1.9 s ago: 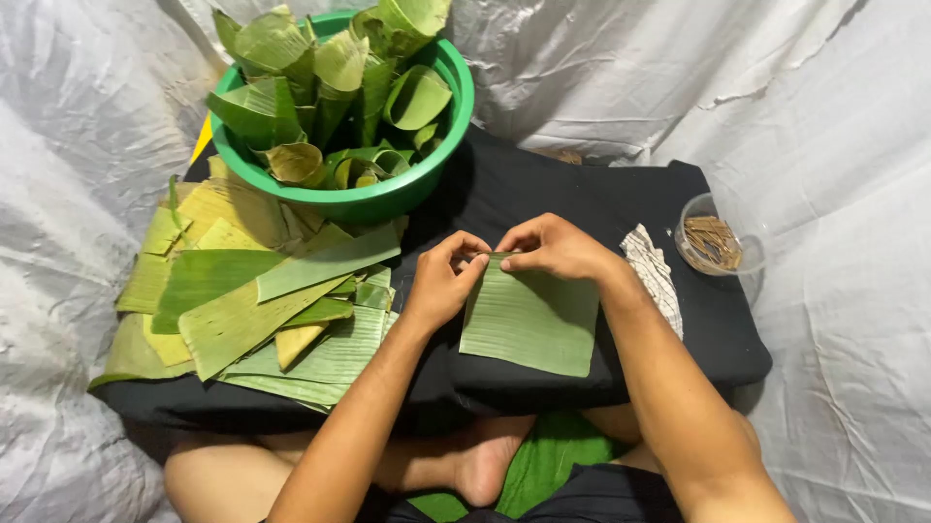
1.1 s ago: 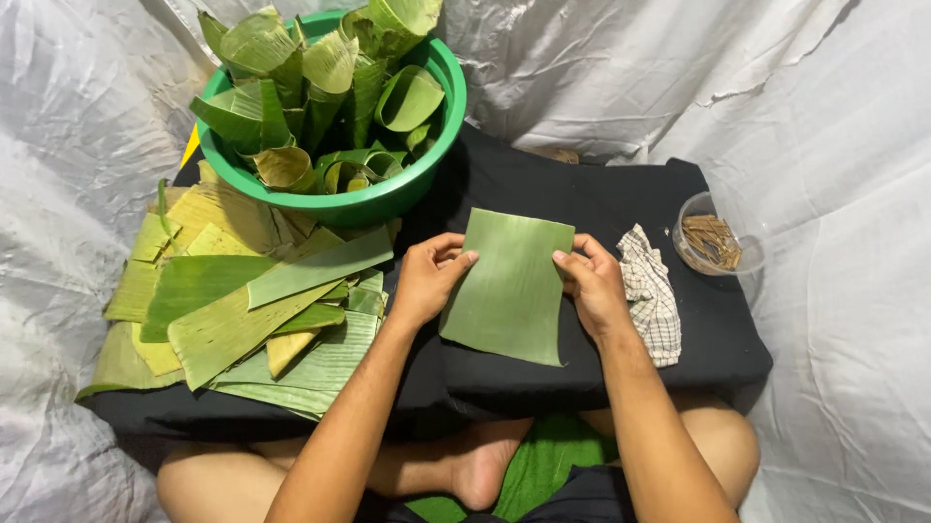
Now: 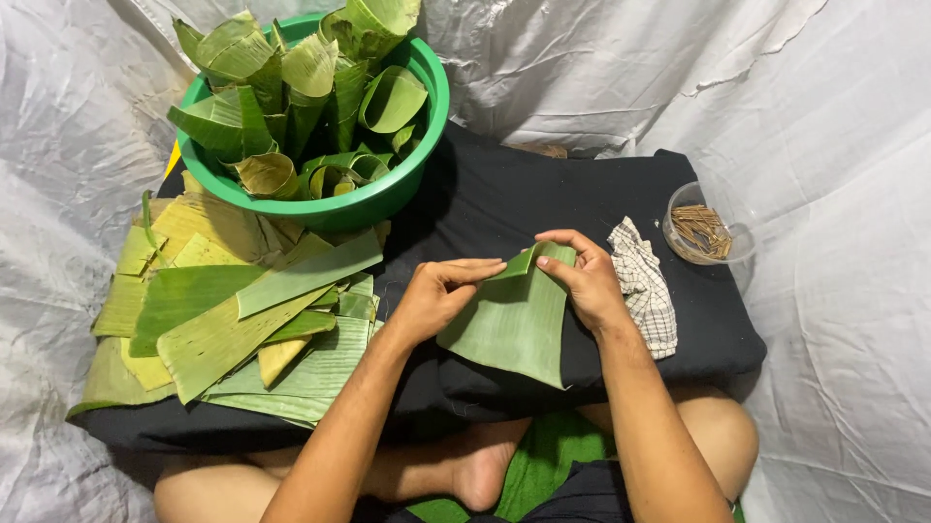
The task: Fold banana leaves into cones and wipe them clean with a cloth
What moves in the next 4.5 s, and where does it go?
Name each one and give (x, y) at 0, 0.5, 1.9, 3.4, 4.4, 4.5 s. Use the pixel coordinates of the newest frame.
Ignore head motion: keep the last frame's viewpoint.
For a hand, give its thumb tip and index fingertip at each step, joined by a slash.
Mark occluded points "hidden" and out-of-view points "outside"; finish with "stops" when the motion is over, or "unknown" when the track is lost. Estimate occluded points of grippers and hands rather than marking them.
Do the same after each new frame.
green banana leaf piece: (512, 312) (512, 284) (504, 298) (513, 284) (514, 264) (516, 263)
left hand: (475, 287)/(503, 267) (469, 267)/(497, 242) (490, 262)/(504, 252) (492, 266)/(504, 240) (480, 265)/(490, 253) (479, 263)/(491, 251)
right hand: (531, 262)/(537, 231) (560, 239)/(582, 219) (526, 285)/(517, 284) (522, 274)/(521, 255) (567, 260)/(564, 240) (562, 268)/(559, 228)

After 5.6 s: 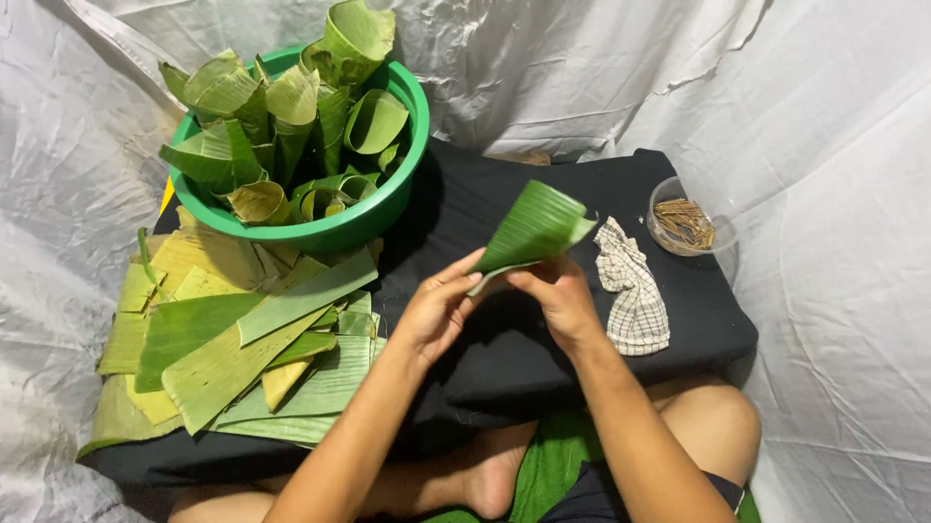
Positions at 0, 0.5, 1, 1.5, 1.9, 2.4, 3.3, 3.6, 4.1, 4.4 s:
green banana leaf piece: (529, 232) (521, 236) (515, 254) (512, 273) (519, 291) (517, 302) (514, 295) (498, 301) (494, 265) (483, 270)
left hand: (481, 276)/(485, 249) (527, 308)/(522, 280) (529, 314)/(527, 310) (539, 308)/(471, 226) (529, 326)/(520, 301) (527, 301)/(524, 304) (503, 296)/(503, 292) (483, 277)/(487, 275) (547, 290)/(504, 265) (530, 276)/(528, 278)
right hand: (508, 272)/(524, 242) (523, 266)/(525, 259) (533, 277)/(519, 271) (547, 291)/(537, 266) (550, 287)/(543, 270) (552, 298)/(536, 279) (545, 299)/(531, 272) (520, 331)/(521, 285) (528, 300)/(528, 270) (507, 333)/(515, 304)

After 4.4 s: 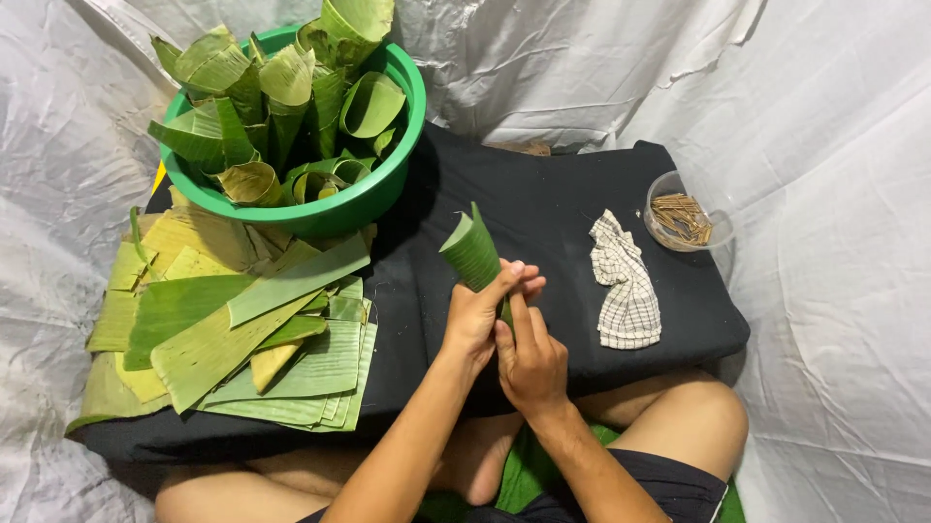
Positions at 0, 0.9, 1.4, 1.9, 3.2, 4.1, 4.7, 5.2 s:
green banana leaf piece: (476, 257) (473, 251) (527, 302) (532, 318) (457, 278) (491, 288) (497, 301) (494, 300)
left hand: (523, 265)/(521, 266) (495, 280)/(494, 280) (537, 338)/(516, 361) (500, 312)/(513, 376) (451, 273)/(487, 293) (474, 293)/(452, 274) (503, 293)/(491, 293) (505, 301)/(492, 295)
right hand: (497, 321)/(506, 292) (520, 329)/(501, 322) (545, 269)/(535, 254) (541, 275)/(528, 239) (504, 333)/(510, 330) (544, 320)/(546, 308) (551, 340)/(538, 337) (551, 340)/(544, 335)

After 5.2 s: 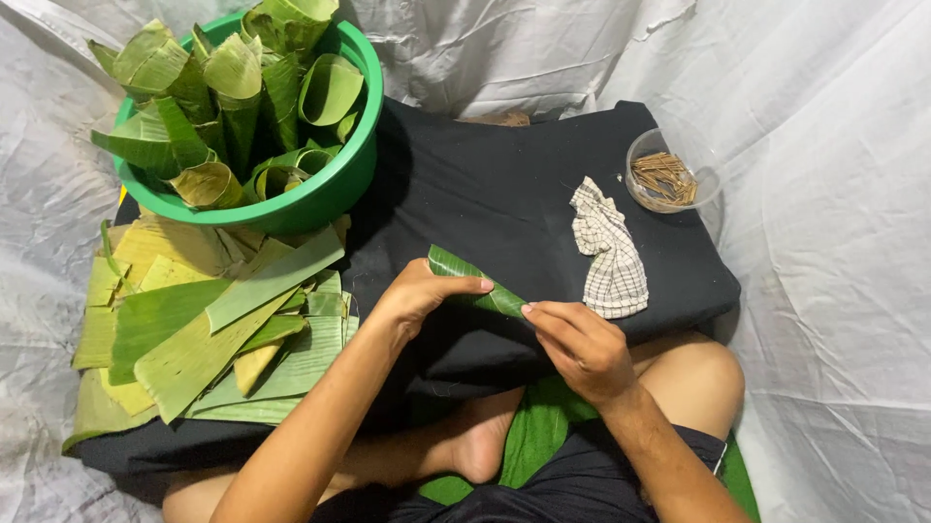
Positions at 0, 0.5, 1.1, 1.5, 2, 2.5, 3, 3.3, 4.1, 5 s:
green banana leaf piece: (476, 283) (495, 269) (491, 333) (531, 321) (635, 216) (625, 181) (614, 186) (601, 189) (594, 176) (593, 166)
left hand: (488, 284)/(476, 278) (502, 275)/(451, 222) (548, 286)/(545, 314) (596, 281)/(583, 308) (669, 227)/(626, 201) (665, 213)/(582, 146) (665, 235)/(635, 207) (660, 234)/(633, 210) (646, 218)/(627, 194) (628, 226)/(616, 205)
right hand: (535, 321)/(526, 316) (554, 298)/(553, 287) (559, 281)/(548, 279) (595, 271)/(585, 269) (678, 233)/(673, 227) (675, 229)/(673, 226) (674, 236)/(673, 232) (659, 237)/(661, 231) (691, 164)/(683, 168) (655, 225)/(655, 216)

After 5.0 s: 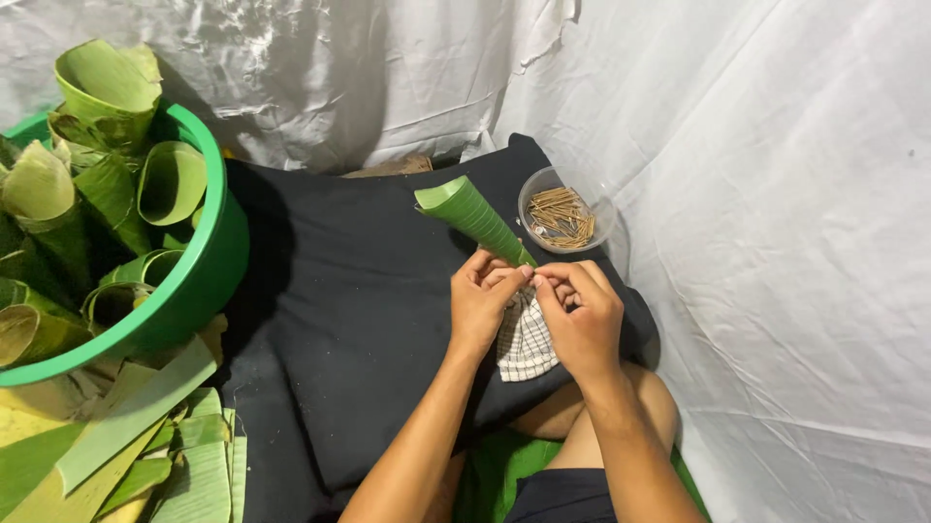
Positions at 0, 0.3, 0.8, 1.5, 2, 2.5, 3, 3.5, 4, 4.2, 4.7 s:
green banana leaf piece: (474, 219) (433, 245) (307, 339) (315, 337) (312, 340) (310, 357) (306, 361) (310, 367) stops
small wooden toothpick: (532, 273) (503, 298) (388, 361) (391, 362) (390, 362) (391, 359) (383, 367) (392, 362) stops
left hand: (525, 272)/(512, 249) (494, 293)/(477, 268) (391, 354)/(371, 340) (394, 353)/(375, 344) (393, 352)/(374, 341) (390, 347)/(376, 336) (370, 353)/(370, 337) (366, 349)/(369, 338) (370, 351)/(372, 337) (355, 350)/(370, 338) (352, 347)/(366, 334)
right hand: (541, 277)/(538, 270) (515, 301)/(511, 293) (398, 361)/(392, 358) (397, 362)/(395, 358) (394, 362)/(396, 357) (399, 362)/(398, 351) (388, 369)/(378, 357) (399, 365)/(404, 349) (402, 366)/(412, 342) (404, 366)/(412, 336) (396, 367)/(396, 362)

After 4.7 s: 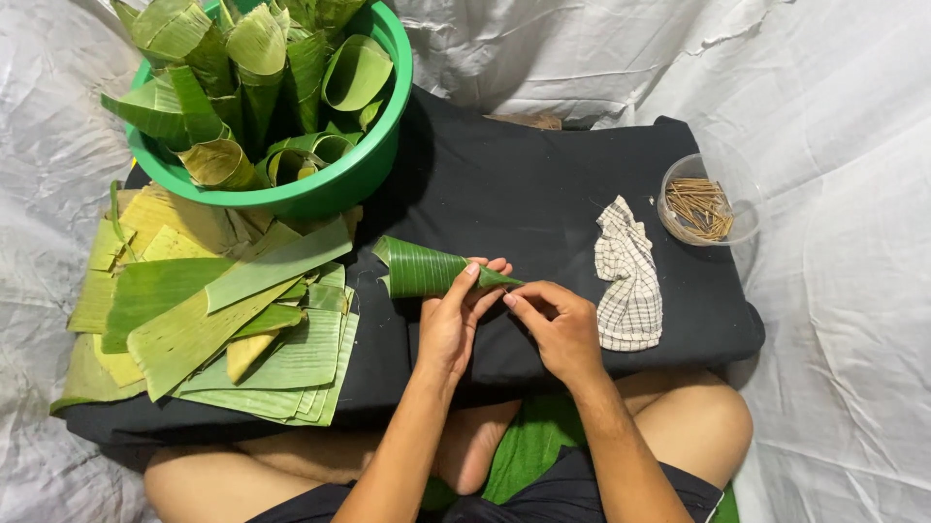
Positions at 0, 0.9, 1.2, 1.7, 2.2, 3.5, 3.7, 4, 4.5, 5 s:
green banana leaf piece: (436, 272) (437, 266) (444, 268) (449, 248) (468, 238) (482, 213) stops
left hand: (477, 266)/(487, 261) (481, 264)/(489, 256) (488, 268)/(495, 261) (463, 247)/(493, 260) (438, 234)/(494, 248) (473, 244)/(467, 219) (474, 244)/(465, 221) (473, 244)/(466, 221) (476, 254)/(470, 231) (482, 252)/(474, 218)
right hand: (505, 299)/(507, 295) (509, 303)/(511, 297) (509, 301)/(508, 296) (500, 312)/(502, 314) (516, 294)/(513, 303) (493, 243)/(499, 228) (493, 244)/(498, 228) (503, 236)/(499, 232) (493, 245)/(497, 234) (492, 248)/(498, 236)

